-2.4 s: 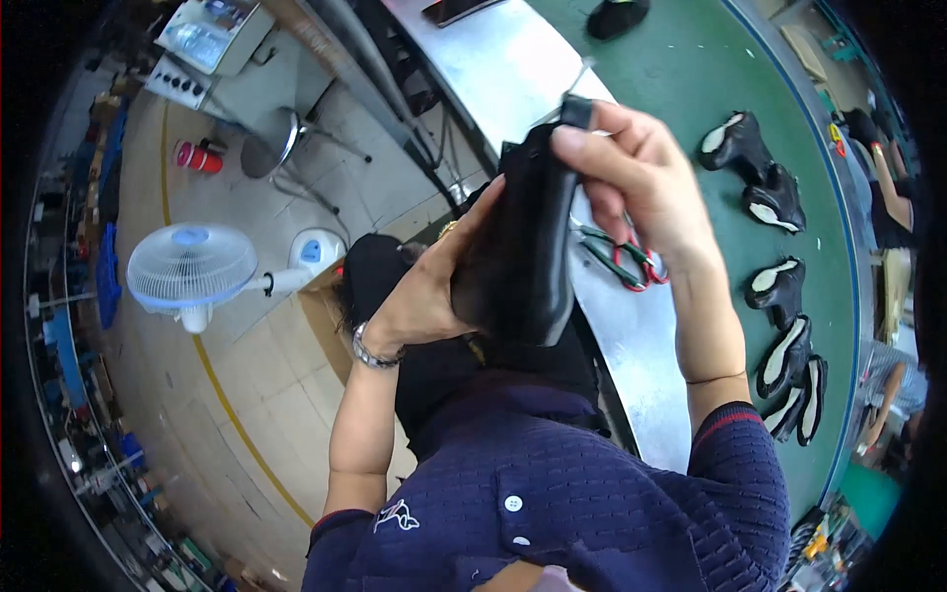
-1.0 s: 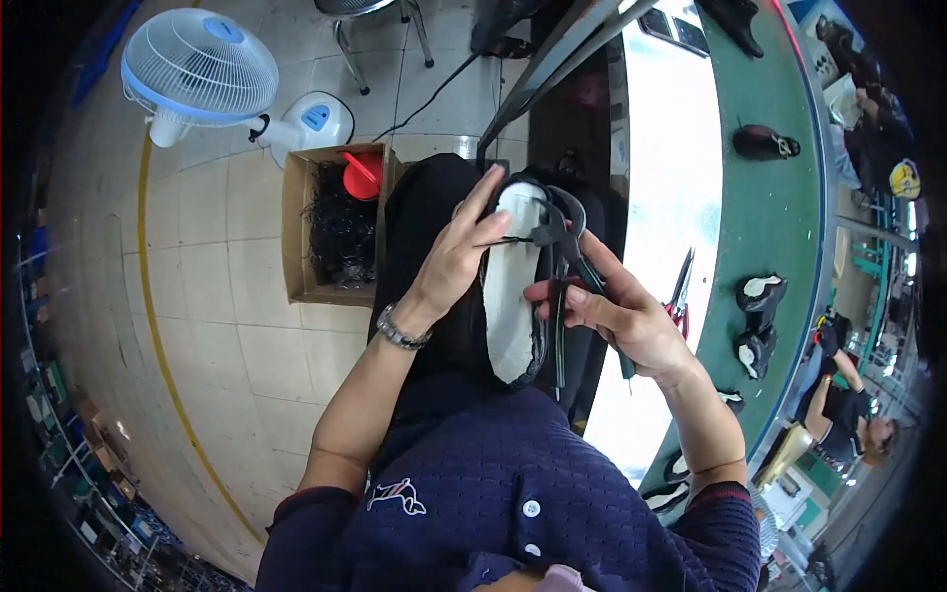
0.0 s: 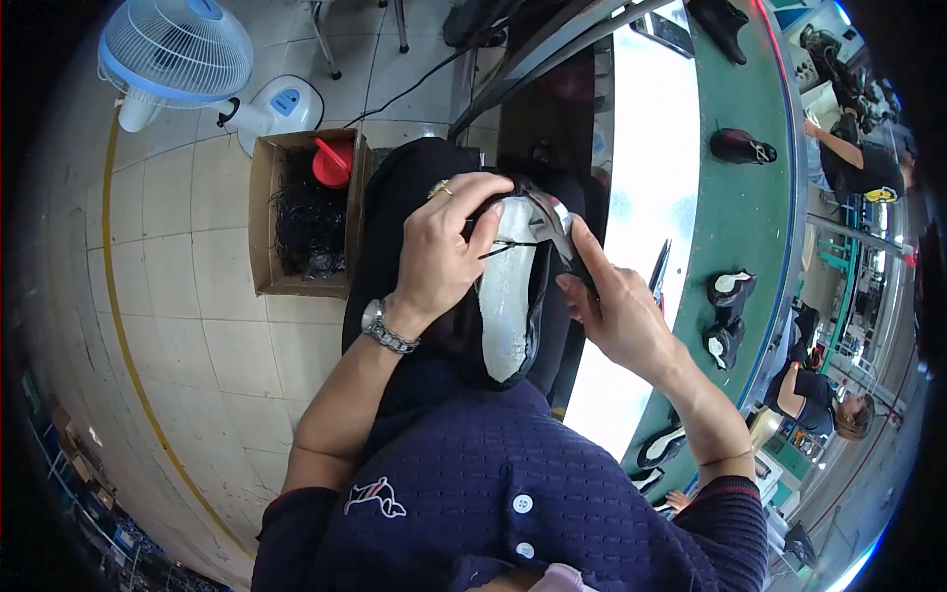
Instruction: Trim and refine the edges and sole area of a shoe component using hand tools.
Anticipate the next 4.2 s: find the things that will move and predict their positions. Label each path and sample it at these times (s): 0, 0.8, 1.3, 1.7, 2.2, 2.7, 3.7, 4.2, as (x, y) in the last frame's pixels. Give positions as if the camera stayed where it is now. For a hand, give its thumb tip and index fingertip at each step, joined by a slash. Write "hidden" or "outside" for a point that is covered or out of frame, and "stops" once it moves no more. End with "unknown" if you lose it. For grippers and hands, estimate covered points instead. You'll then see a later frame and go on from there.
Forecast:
black boot with white insole: (511, 289) (516, 279) (493, 278) (463, 273) (486, 278) (477, 271) (460, 265) (571, 194)
green-handled lasting pliers: (565, 249) (610, 187) (569, 229) (632, 250) (630, 257) (630, 257) (630, 257) (640, 261)
red-handled scissors: (658, 281) (658, 281) (658, 281) (658, 281) (647, 344) (542, 351) (627, 346) (627, 346)
short black string: (507, 246) (514, 239) (501, 240) (481, 235) (504, 242) (504, 234) hidden hidden
left hand: (495, 209)/(505, 174) (485, 220)/(507, 189) (484, 207)/(483, 160) (446, 215)/(512, 181) (483, 242)/(480, 184) (480, 235)/(479, 227) (362, 188)/(349, 144) (592, 211)/(598, 167)
right hand: (566, 282)/(574, 212) (564, 236)/(578, 155) (566, 257)/(581, 185) (622, 273)/(641, 253) (628, 370)/(616, 348) (535, 360)/(512, 393) (619, 292)/(644, 288) (621, 265)/(617, 262)

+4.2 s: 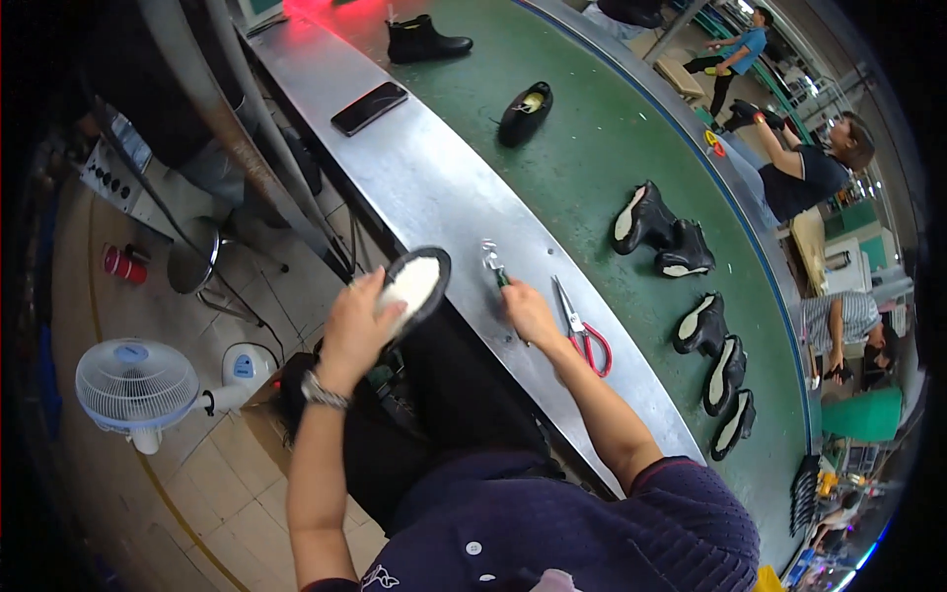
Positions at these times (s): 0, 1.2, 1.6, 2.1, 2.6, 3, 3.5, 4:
black boot with white insole: (405, 293) (415, 322) (417, 311) (406, 307) (398, 307) (396, 302) (381, 306) (409, 329)
green-handled lasting pliers: (502, 278) (432, 319) (411, 295) (412, 252) (386, 288) (369, 290) (338, 312) (405, 300)
left hand: (398, 304)/(379, 271) (414, 352)/(386, 303) (413, 337)/(390, 298) (408, 331)/(386, 299) (397, 321)/(384, 301) (361, 338)/(342, 306) (374, 355)/(315, 316) (390, 391)/(302, 344)
right hand: (500, 293)/(501, 291) (459, 348)/(439, 301) (445, 304)/(423, 256) (430, 289)/(420, 230) (425, 305)/(385, 250) (409, 317)/(374, 266) (384, 331)/(348, 277) (442, 303)/(418, 265)

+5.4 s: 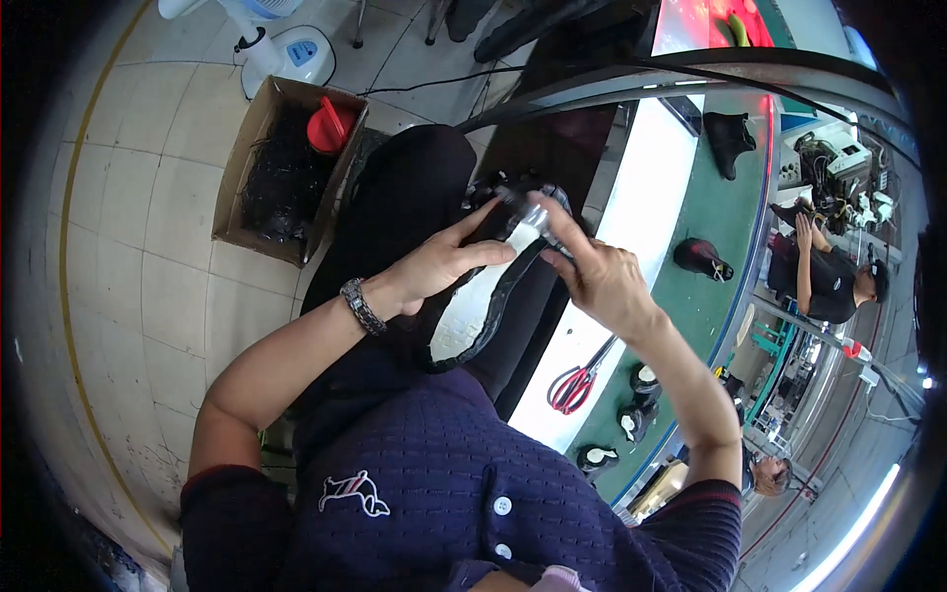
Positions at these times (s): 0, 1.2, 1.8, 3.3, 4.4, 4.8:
black boot with white insole: (490, 278) (474, 267) (470, 265) (649, 438) stops
black boot with white insole: hidden hidden hidden (673, 353) (667, 371) (503, 262)
green-handled lasting pliers: (542, 228) (491, 272) (423, 393) (616, 329) (616, 329) (602, 322)
left hand: (509, 250)/(501, 204) (460, 277)/(465, 235) (469, 362)/(461, 235) (734, 438)/(690, 469) (557, 377)/(636, 303) (450, 343)/(474, 242)
right hand: (555, 263)/(552, 194) (510, 305)/(505, 238) (476, 382)/(436, 362) (648, 360)/(657, 359) (714, 332)/(692, 326) (592, 287)/(610, 273)

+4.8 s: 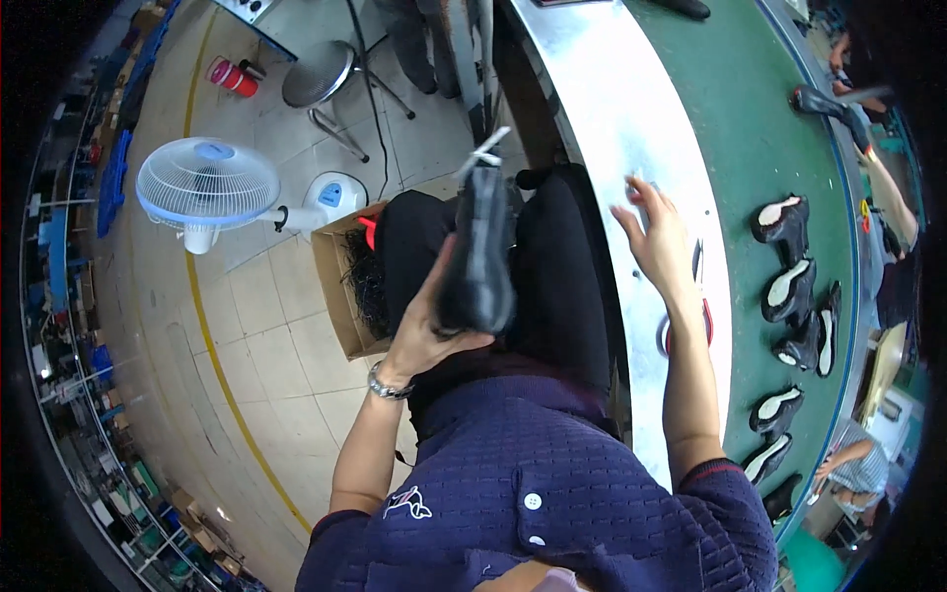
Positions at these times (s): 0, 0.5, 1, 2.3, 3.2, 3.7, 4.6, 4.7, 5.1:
black boot with white insole: (479, 249) (463, 280) (476, 275) (487, 270) (466, 272) (466, 281) (473, 291) stops
green-handled lasting pliers: (667, 233) (663, 235) (494, 232) (462, 178) (494, 167) (643, 231) stops
red-handled scissors: (695, 303) (695, 303) (695, 303) (695, 303) (695, 303) (695, 303) (511, 340) (516, 338) (661, 335)
short black string: hidden (441, 244) (466, 232) (476, 232) (458, 227) (450, 233) (462, 245) (460, 240) (399, 275)
left hand: (484, 340)/(452, 250) (462, 262)/(459, 248) (456, 201)/(453, 179) (453, 194)/(450, 179) (438, 213)/(433, 176) (422, 236)/(424, 227) (441, 252)/(441, 251) (440, 251)/(439, 249) (356, 277)/(352, 266)
right hand: (617, 206)/(631, 180) (653, 219)/(657, 198) (504, 250)/(493, 206) (509, 212)/(462, 143) (529, 203)/(494, 136) (652, 272)/(674, 243) (544, 359)/(517, 381) (531, 348)/(532, 390) (643, 332)/(650, 335)

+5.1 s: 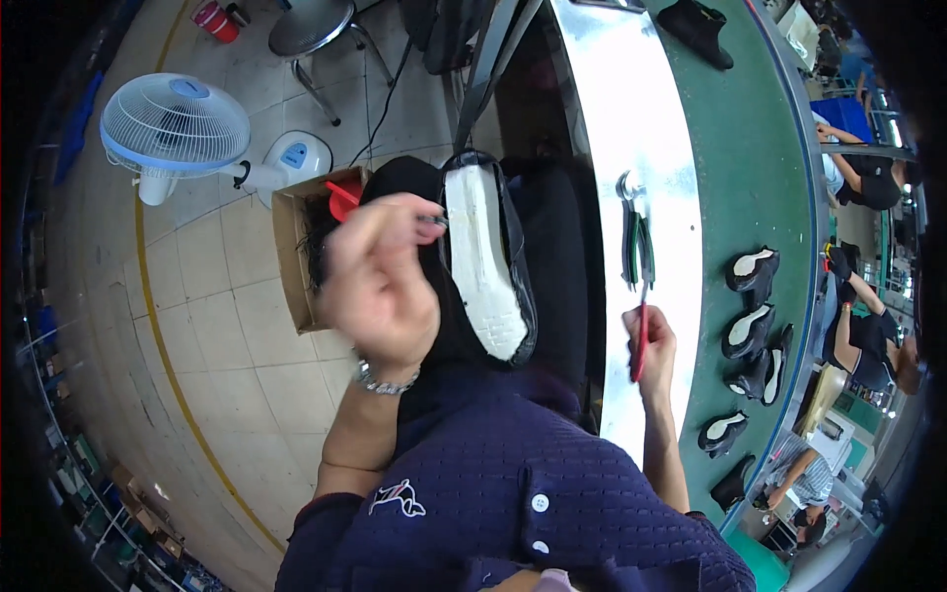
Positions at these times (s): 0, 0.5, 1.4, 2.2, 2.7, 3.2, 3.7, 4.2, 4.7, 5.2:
black boot with white insole: (487, 259) (487, 259) (556, 162) (554, 196) (548, 182) (545, 176) (549, 176) (547, 174) (537, 167) (528, 162)
green-handled lasting pliers: (635, 229) (635, 229) (635, 235) (585, 219) (661, 131) (635, 150) (603, 174) (600, 158) (589, 150) (537, 169)
red-handled scissors: (641, 326) (671, 304) stops
left hand: (387, 218)/(382, 204) (338, 225)/(289, 202) (557, 108)/(531, 117) (535, 235)/(563, 162) (541, 219)/(564, 166) (540, 215)/(562, 160) (552, 209)/(563, 161) (556, 196)/(558, 169) (515, 206)/(524, 140) (507, 200)/(504, 138)
right hand: (622, 321)/(627, 325) (641, 258)/(666, 247) (642, 248)/(642, 201) (588, 255)/(608, 202) (636, 186)/(646, 127) (634, 183)/(652, 124) (612, 205)/(614, 135) (599, 197)/(613, 127) (592, 192)/(609, 116) (556, 199)/(554, 122)

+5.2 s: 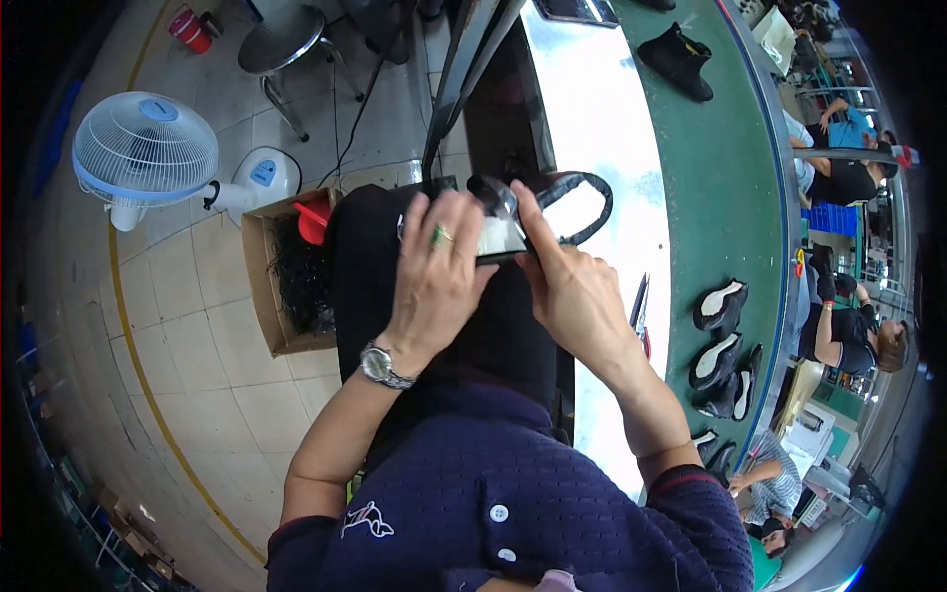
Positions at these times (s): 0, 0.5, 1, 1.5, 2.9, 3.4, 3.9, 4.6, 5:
black boot with white insole: (503, 223) (511, 228) (423, 289) (456, 295) (437, 304) (447, 303) stops
green-handled lasting pliers: (512, 225) (578, 158) (499, 310) (473, 326) (423, 277) (470, 338) (430, 312) (405, 354) (415, 341)
left hand: (480, 256)/(478, 196) (470, 269)/(432, 164) (387, 294)/(384, 290) (430, 323)/(426, 283) (435, 321)/(445, 258) (390, 310)/(430, 267) (449, 354)/(435, 278) (455, 372)/(458, 321) (454, 374)/(441, 298)
right hand: (531, 258)/(532, 179) (578, 189)/(582, 127) (511, 345)/(497, 283) (504, 357)/(457, 305) (467, 302)/(411, 248) (521, 330)/(429, 349) (467, 331)/(404, 294) (467, 348)/(376, 349) (463, 335)/(387, 309)

